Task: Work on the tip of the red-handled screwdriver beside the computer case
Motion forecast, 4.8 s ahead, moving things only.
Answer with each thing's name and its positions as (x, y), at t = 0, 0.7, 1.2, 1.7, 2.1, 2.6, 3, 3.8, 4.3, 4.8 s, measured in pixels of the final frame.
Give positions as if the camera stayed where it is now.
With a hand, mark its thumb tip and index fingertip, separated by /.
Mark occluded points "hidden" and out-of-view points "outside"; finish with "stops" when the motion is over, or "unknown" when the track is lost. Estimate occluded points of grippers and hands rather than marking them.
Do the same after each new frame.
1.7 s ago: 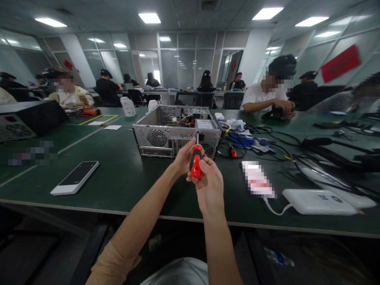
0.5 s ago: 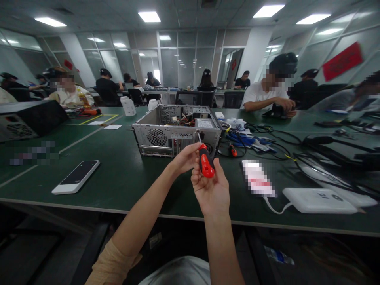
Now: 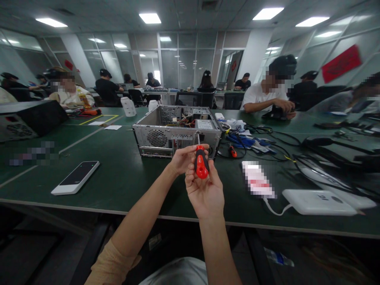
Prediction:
left hand: (196, 147)/(205, 144) (197, 147)/(203, 148) (191, 136)/(201, 143) (195, 137)/(202, 145) (195, 137)/(201, 151) (201, 140)/(195, 155) (200, 145)/(202, 150) (197, 146)/(204, 148) (194, 141)/(203, 145) (198, 146)/(205, 147)
right hand: (208, 160)/(200, 155) (206, 167)/(195, 159) (205, 167)/(197, 158) (204, 166)/(197, 158) (204, 164)/(197, 157) (208, 165)/(199, 160) (201, 164)/(199, 166) (210, 171)/(202, 166) (204, 163)/(196, 164) (211, 163)/(194, 160)

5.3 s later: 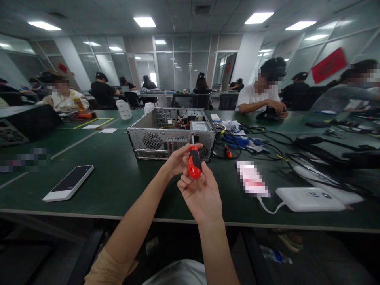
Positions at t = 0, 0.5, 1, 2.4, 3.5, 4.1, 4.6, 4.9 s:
left hand: (189, 144)/(199, 146) (192, 147)/(199, 146) (190, 152)/(203, 148) (190, 157)/(205, 148) (189, 159)/(204, 147) (191, 160)/(205, 148) (190, 160)/(205, 147) (189, 155)/(207, 151)
right hand: (202, 162)/(191, 160) (203, 170)/(194, 164) (206, 162)/(198, 161) (205, 163)/(199, 165) (203, 164)/(198, 162) (207, 166)/(196, 168) (204, 166)/(200, 166) (200, 165)/(197, 165)

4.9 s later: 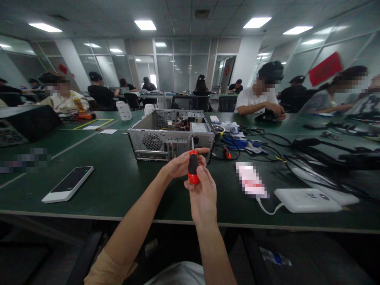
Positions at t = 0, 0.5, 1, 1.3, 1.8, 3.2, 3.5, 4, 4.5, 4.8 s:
left hand: (189, 156)/(207, 152) (190, 154)/(196, 159) (190, 155)/(199, 152) (188, 152)/(198, 157) (191, 150)/(193, 159) (191, 148)/(196, 158) (189, 149)/(194, 154) (191, 148)/(198, 155) (191, 146)/(195, 153) (194, 151)/(199, 152)
right hand: (199, 166)/(197, 166) (188, 169)/(194, 163) (198, 175)/(197, 159) (188, 176)/(195, 166) (189, 176)/(194, 162) (189, 179)/(197, 167) (188, 180)/(192, 170) (188, 179)/(195, 172) (186, 182)/(186, 170) (191, 177)/(197, 164)

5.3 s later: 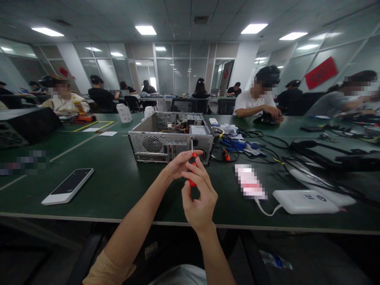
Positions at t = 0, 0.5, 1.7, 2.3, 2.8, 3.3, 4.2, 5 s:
left hand: (192, 154)/(199, 153) (195, 151)/(203, 156) (193, 149)/(195, 161) (193, 148)/(195, 161) (191, 148)/(198, 159) stops
right hand: (188, 183)/(182, 174) (190, 177)/(201, 166) (201, 171)/(194, 165) (202, 168)/(190, 167) (200, 169)/(194, 161) (202, 173)/(193, 163) stops

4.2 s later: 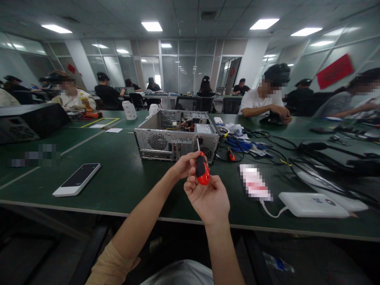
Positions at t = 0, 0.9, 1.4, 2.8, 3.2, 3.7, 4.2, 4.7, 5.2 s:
right hand: (207, 173)/(198, 163) (209, 173)/(201, 163) (208, 169)/(199, 165) (211, 165)/(202, 160) (208, 171)/(200, 161) (209, 164)/(205, 161) (211, 170)/(207, 162) (209, 164)/(205, 160) (208, 169)/(204, 164)

